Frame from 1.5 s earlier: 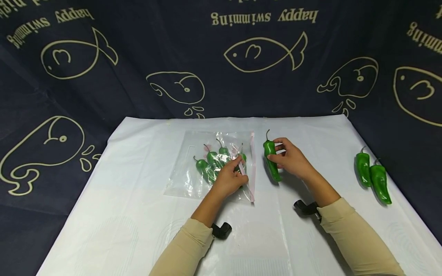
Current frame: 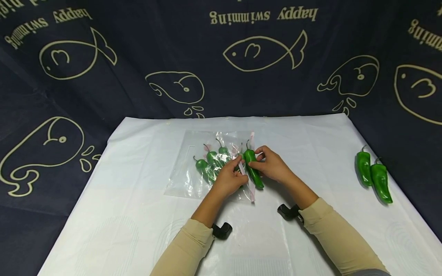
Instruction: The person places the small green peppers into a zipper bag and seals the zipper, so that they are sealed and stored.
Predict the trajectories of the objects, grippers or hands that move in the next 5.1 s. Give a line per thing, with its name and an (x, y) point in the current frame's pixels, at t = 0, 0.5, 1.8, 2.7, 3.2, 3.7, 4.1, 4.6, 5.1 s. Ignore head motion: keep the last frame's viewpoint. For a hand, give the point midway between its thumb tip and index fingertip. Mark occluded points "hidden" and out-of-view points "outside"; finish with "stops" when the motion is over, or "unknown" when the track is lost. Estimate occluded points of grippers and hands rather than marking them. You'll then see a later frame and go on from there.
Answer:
green pepper: (252, 168) (252, 168) (249, 168) (246, 165) (237, 164) stops
right hand: (253, 159) (252, 160) (250, 157) (248, 158) (248, 157) (253, 157) (266, 155) (287, 152) (312, 149)

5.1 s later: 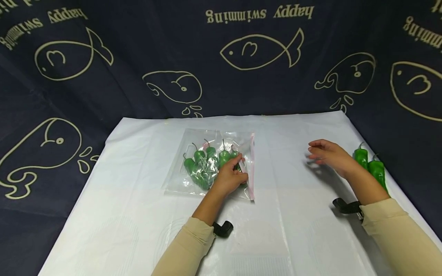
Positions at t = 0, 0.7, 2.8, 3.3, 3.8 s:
right hand: (310, 146) (339, 143) unknown

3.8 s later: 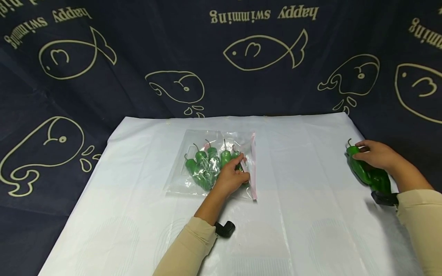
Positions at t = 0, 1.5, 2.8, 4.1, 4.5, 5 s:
green pepper: (356, 163) (312, 159) (265, 166) (252, 167) stops
right hand: (357, 152) (312, 146) (265, 153) (255, 158) stops

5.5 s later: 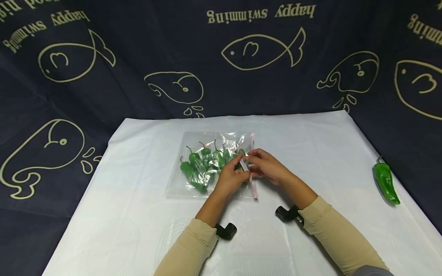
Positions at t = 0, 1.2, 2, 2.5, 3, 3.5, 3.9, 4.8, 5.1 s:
green pepper: (385, 182) (385, 182) (385, 182) (385, 182) (385, 182) (385, 182) (385, 182) (378, 182) (376, 181)
right hand: (248, 157) (255, 153) (284, 154) (309, 153) (340, 155) (370, 162) (385, 167) (392, 172) (391, 172)

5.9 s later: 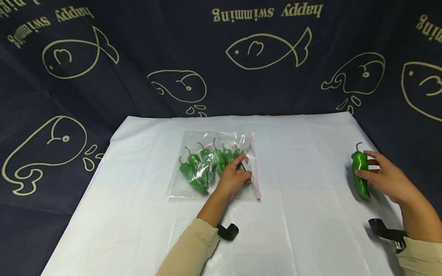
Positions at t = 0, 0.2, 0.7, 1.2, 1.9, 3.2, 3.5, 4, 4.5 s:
green pepper: (360, 173) (351, 170) (322, 165) (297, 162) (264, 161) (255, 167) (254, 167) (251, 165) (247, 162)
right hand: (362, 162) (350, 159) (323, 154) (298, 153) (268, 151) (256, 159) (256, 158) (252, 158) (252, 158)

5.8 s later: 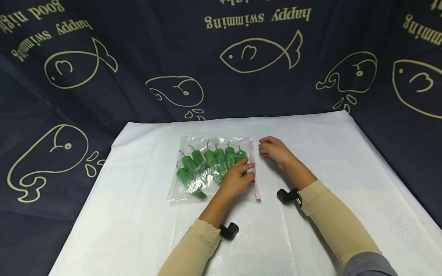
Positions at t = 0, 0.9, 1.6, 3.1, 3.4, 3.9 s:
left hand: (255, 169) (253, 169) (254, 169) (244, 132) (246, 133) (244, 138)
right hand: (260, 143) (255, 137) (251, 138) stops

